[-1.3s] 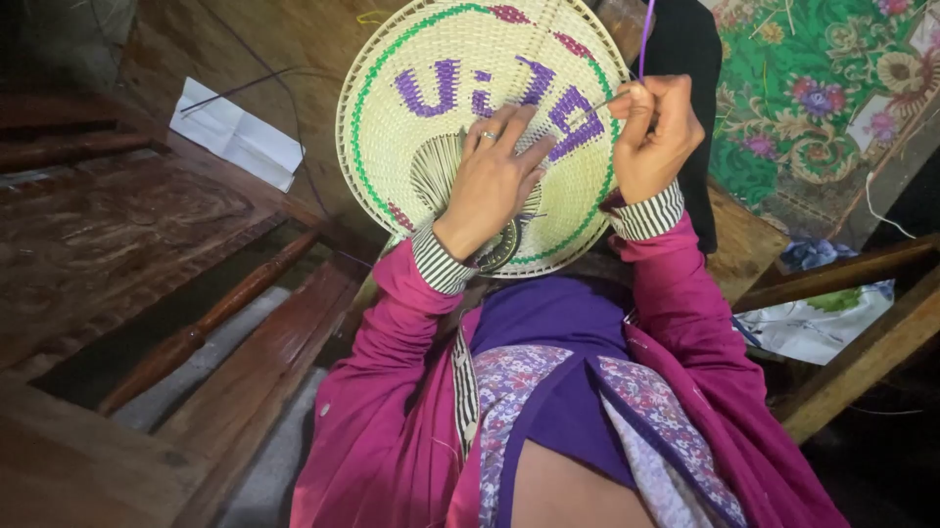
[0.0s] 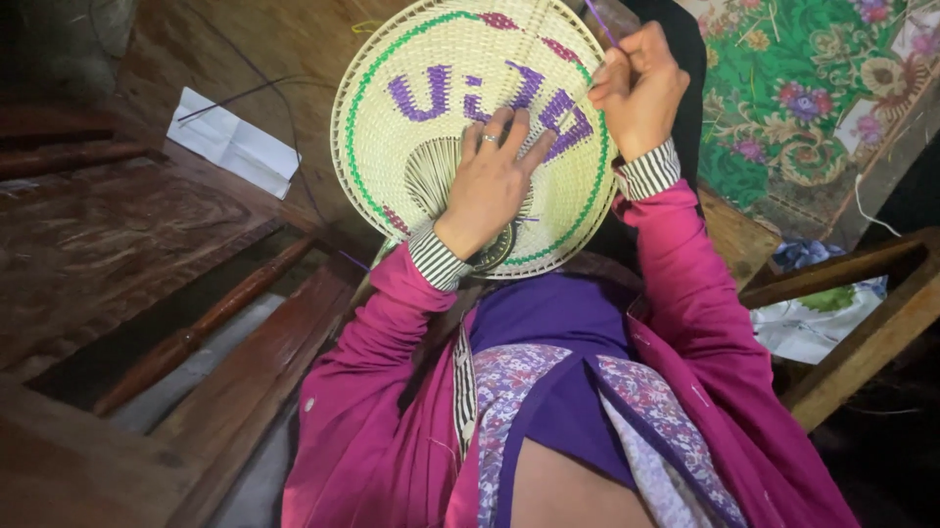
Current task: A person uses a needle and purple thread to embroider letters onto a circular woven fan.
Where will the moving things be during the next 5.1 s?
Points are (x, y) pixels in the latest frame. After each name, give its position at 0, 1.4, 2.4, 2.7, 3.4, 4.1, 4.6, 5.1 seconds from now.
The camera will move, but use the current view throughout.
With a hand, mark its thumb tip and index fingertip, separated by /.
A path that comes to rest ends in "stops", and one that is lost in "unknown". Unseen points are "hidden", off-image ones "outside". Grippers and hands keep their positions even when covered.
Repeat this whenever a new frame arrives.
round woven fan: (477, 133) (475, 136) (479, 132) (480, 131) (477, 135) (462, 144) (491, 120) (494, 110)
long metal needle: (574, 106) (574, 111) (582, 98) (585, 94) (557, 133) (526, 162) (548, 136) (549, 132)
purple thread strand: (601, 25) (608, 33) (574, 27) (618, 21) (521, 22) (561, 92) (610, 62) (626, 44)
left hand: (526, 166)/(547, 126) (528, 178)/(543, 132) (522, 171)/(545, 130) (525, 172)/(546, 130) (533, 176)/(523, 146) (485, 183)/(480, 174) (515, 153)/(506, 145) (533, 140)/(521, 113)
right hand: (615, 53)/(618, 57) (619, 63)/(622, 67) (616, 63)/(624, 58) (628, 63)/(633, 65) (591, 91)/(592, 92) (549, 117)/(571, 102) (641, 97)/(625, 60) (590, 124)/(579, 91)

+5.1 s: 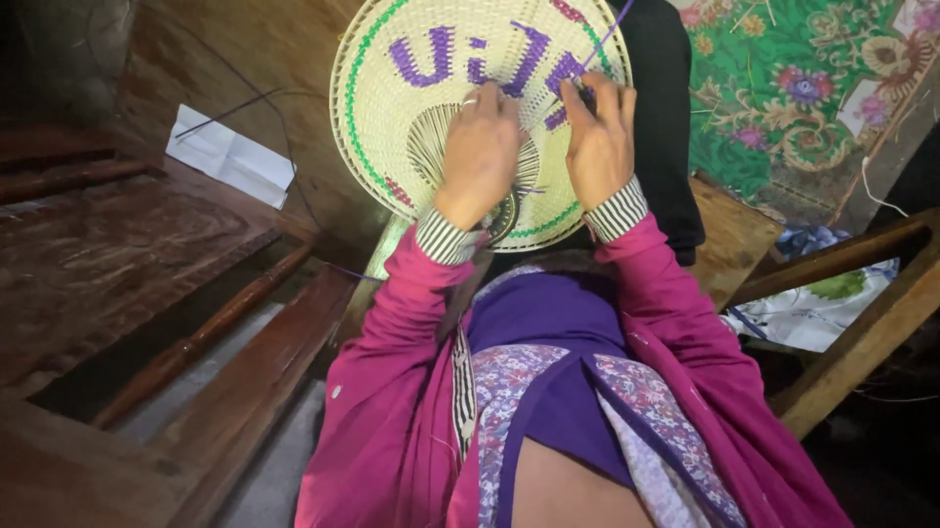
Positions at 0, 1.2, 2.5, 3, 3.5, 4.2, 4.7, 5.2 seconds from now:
round woven fan: (480, 107) (478, 108) (470, 109) (474, 112) (467, 115) stops
purple thread strand: (607, 35) (610, 42) (616, 45) (547, 155) (497, 161) (537, 158) (598, 159) (562, 160)
left hand: (520, 135)/(507, 109) (536, 132)/(521, 111) (529, 150)/(503, 132) (506, 156)/(502, 132) (472, 191)/(468, 172) (475, 167)/(483, 149) (516, 139)/(500, 132) (492, 149)/(487, 141)
right hand: (576, 116)/(563, 84) (564, 114)/(564, 84) (570, 122)/(598, 50) (570, 126)/(581, 68) (564, 133)/(559, 84) (570, 116)/(595, 51) (570, 120)/(585, 71) (570, 120)/(578, 79)

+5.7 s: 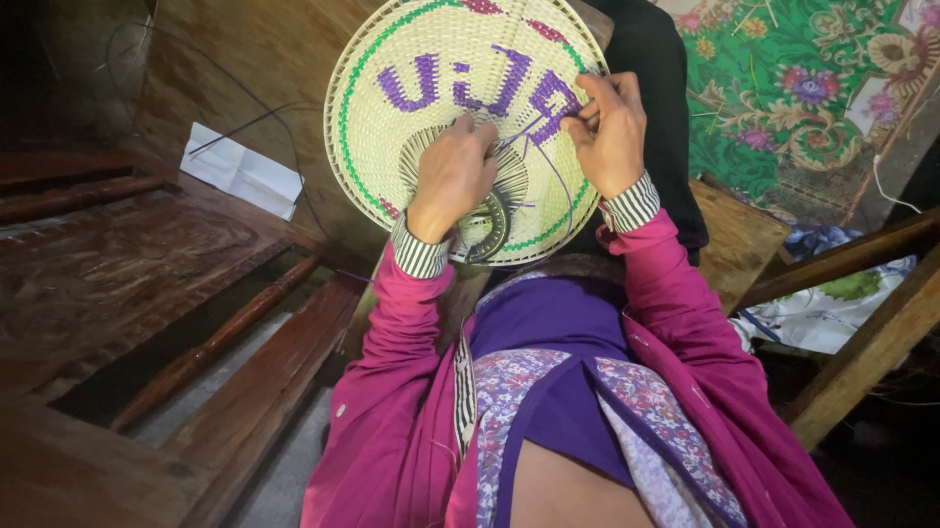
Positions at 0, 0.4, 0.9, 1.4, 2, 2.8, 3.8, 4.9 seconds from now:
curved knife with dark handle: (496, 214) (496, 214) (496, 214) (475, 202) (563, 161) (540, 140) (547, 148) (448, 187)
purple thread strand: (555, 170) (552, 174) (552, 176) (503, 178) (515, 174) (547, 174) (408, 202) (630, 165)
left hand: (485, 159)/(484, 151) (483, 168)/(486, 157) (484, 170)/(485, 162) (487, 159)/(476, 157) (488, 165)/(477, 163) (492, 165)/(481, 166) (411, 50)/(383, 16) (511, 189)/(516, 179)
right hand: (570, 124)/(577, 83) (571, 124)/(578, 83) (571, 125)/(577, 84) (473, 217)/(486, 168) (602, 183)/(587, 142) (578, 153)/(561, 129) (570, 155)/(560, 120) (577, 124)/(566, 127)

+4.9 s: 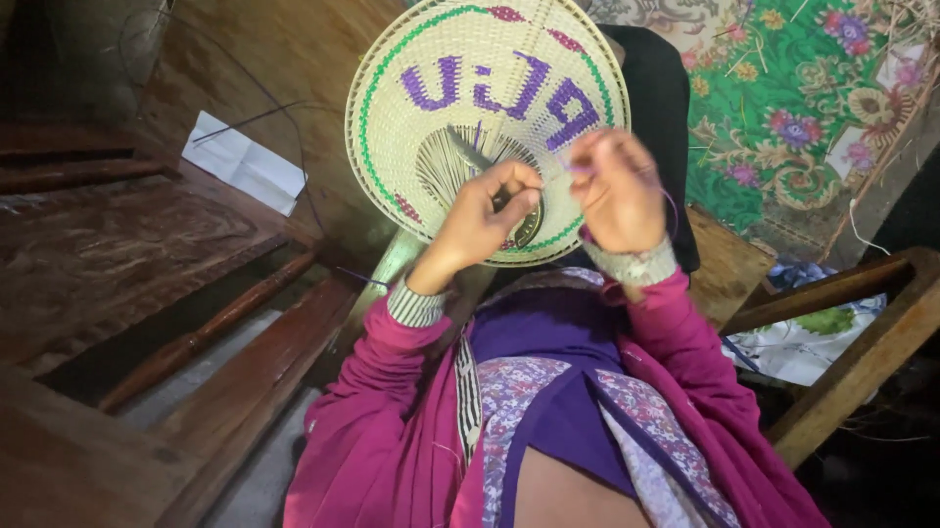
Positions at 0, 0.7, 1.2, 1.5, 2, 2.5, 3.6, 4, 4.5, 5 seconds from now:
long metal needle: (554, 179) (504, 142) (522, 150) (535, 159) (550, 182) (555, 180) (598, 108) (601, 102) (595, 107) (582, 116)
purple thread strand: (654, 185) (569, 167) (543, 137) (547, 153) (521, 122) (566, 173) (664, 165) (662, 65) (643, 143) (705, 228)
left hand: (537, 197)/(543, 187) (500, 166)/(504, 126) (516, 170)/(522, 143) (524, 180)/(537, 159) (542, 199)/(548, 182) (543, 199)/(558, 184) (559, 199)/(556, 153) stops
right hand: (607, 141)/(595, 143) (650, 110)/(666, 104) (590, 142)/(574, 111) (547, 170)/(553, 150) (557, 186)/(575, 130) (569, 178)/(570, 169) (641, 87)/(635, 81) (642, 71)/(645, 61) (635, 73)/(636, 67) (615, 94)/(614, 85)

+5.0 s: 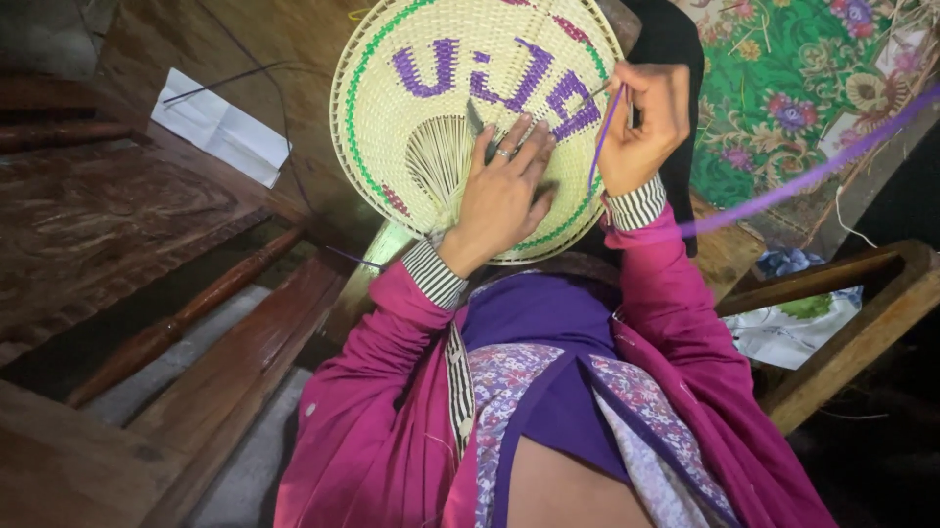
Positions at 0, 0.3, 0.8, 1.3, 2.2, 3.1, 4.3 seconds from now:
long metal needle: (582, 101) (594, 97) (597, 96) (602, 99) (551, 151) (514, 171) (401, 177)
purple thread strand: (705, 224) (645, 140) (667, 35) (684, 19) (560, 133) (628, 34) (681, 136)
left hand: (554, 189)/(549, 136) (554, 192)/(550, 133) (553, 182)/(549, 124) (552, 185)/(550, 126) (541, 165)/(533, 132) (463, 192)/(442, 188) (523, 155)/(515, 130)
right hand: (617, 79)/(617, 69) (638, 63)/(642, 58) (633, 60)/(634, 56) (637, 72)/(637, 73) (581, 114)/(580, 102) (587, 96)/(593, 94) (584, 126)/(580, 108)

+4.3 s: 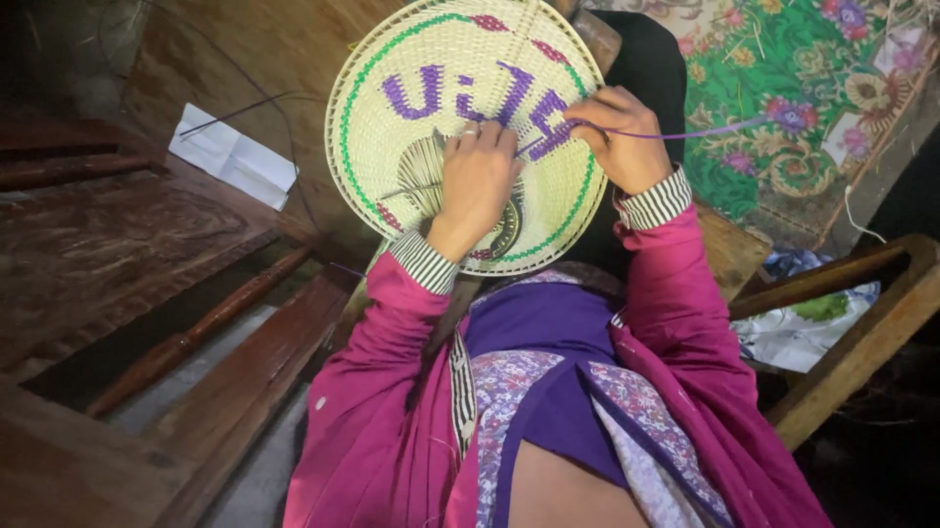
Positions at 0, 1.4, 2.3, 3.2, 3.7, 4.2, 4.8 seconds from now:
round woven fan: (466, 135) (469, 134) (472, 133) (481, 124) stops
purple thread strand: (668, 135) (533, 149) (558, 168) (569, 116) (577, 112) (591, 101) (586, 105)
left hand: (517, 163)/(508, 140) (492, 184)/(484, 195) (546, 171)/(531, 136) (493, 178)/(487, 171) (521, 167)/(492, 143) (500, 140)/(500, 138) (519, 143)/(496, 144)
right hand: (574, 132)/(568, 115) (560, 121)/(581, 115) (571, 139)/(589, 119) (589, 142)/(569, 112) (584, 140)/(567, 114) (578, 130)/(571, 105) (595, 130)/(604, 91)

